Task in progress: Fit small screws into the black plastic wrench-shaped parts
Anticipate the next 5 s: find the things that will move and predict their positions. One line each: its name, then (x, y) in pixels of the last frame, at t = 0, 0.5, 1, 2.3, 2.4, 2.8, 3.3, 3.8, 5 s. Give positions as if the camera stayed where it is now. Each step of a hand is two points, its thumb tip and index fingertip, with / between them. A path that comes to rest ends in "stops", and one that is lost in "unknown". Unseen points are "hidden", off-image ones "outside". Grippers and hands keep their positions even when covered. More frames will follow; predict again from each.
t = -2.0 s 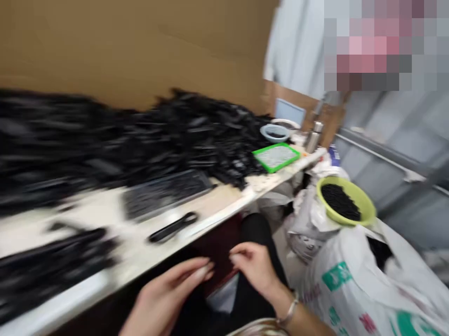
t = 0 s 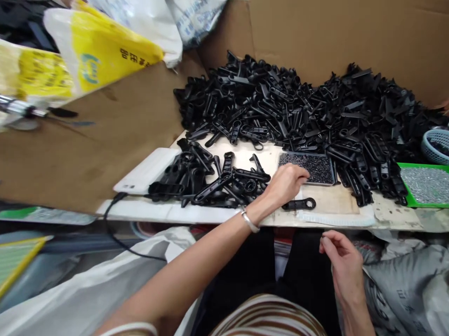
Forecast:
left hand: (305, 177)/(311, 179) (286, 166)/(286, 172) (288, 167)/(294, 171) (303, 219)/(307, 220) (303, 219)/(307, 221) (304, 221)/(308, 225) (303, 228)/(308, 231) (301, 224)/(305, 229) (295, 208)/(300, 208)
right hand: (323, 239)/(322, 236) (306, 225)/(304, 227) (317, 223)/(317, 222) (311, 222)/(313, 218) (311, 222)/(312, 219) (312, 223)/(312, 220) (310, 230)/(307, 228) (309, 225)/(306, 223) (307, 207)/(308, 213)

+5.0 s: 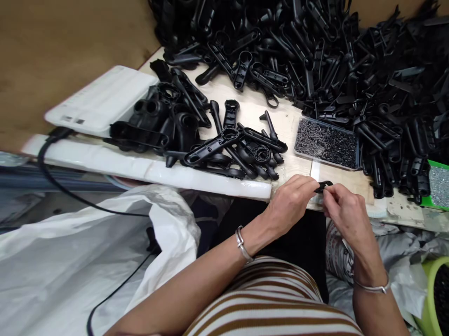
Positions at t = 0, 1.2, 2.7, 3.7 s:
black plastic wrench-shaped part: (318, 188) hidden hidden (339, 196)
left hand: (315, 192)/(320, 192) (313, 199)/(308, 206) (309, 201)/(308, 205) (325, 204)/(336, 194)
right hand: (326, 192)/(323, 198) (332, 194)/(322, 197) (329, 194)/(323, 202) (334, 195)/(338, 185)

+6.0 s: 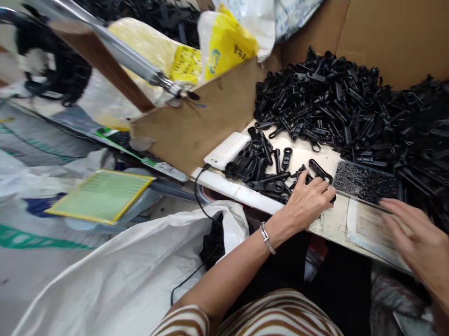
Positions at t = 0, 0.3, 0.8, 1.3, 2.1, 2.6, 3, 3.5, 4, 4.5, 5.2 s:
black plastic wrench-shaped part: hidden (355, 198) (362, 221) (360, 220) (356, 220) (360, 220) (365, 224) stops
left hand: (331, 204)/(330, 194) (349, 204)/(353, 196) (344, 223)/(356, 218) (340, 221)/(352, 221) (341, 222)/(347, 224) (348, 214)/(346, 216) (365, 181)/(361, 188) (363, 182)/(359, 187) (356, 176)/(360, 180) (361, 182)/(368, 182) (377, 221)/(380, 211)

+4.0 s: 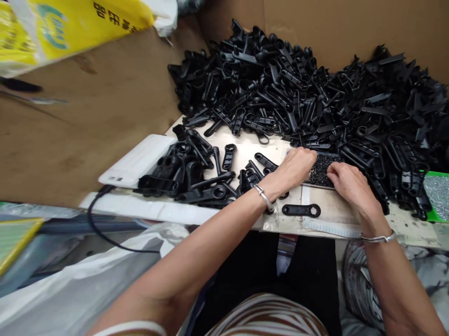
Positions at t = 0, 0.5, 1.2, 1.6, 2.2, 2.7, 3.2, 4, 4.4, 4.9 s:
black plastic wrench-shaped part: (301, 210) (301, 210) (301, 210) (301, 210) (301, 210) (304, 216) (302, 217) (299, 216) (304, 218) (311, 221)
left hand: (305, 162)/(311, 166) (308, 168)/(314, 168) (321, 206)/(323, 195) (321, 210)/(323, 199) (316, 210)/(320, 204) (300, 215)/(303, 216) (301, 218)/(304, 218) (298, 217)/(304, 221) (296, 216)/(303, 220) (311, 225)/(314, 223)
right hand: (331, 174)/(329, 178) (325, 176)/(325, 174) (324, 206)/(327, 201) (323, 210)/(325, 206) (322, 212)/(317, 212) (324, 217)/(321, 218) (317, 219)/(315, 224) (317, 215)/(319, 226) (320, 218)/(310, 222) (320, 222)/(328, 210)

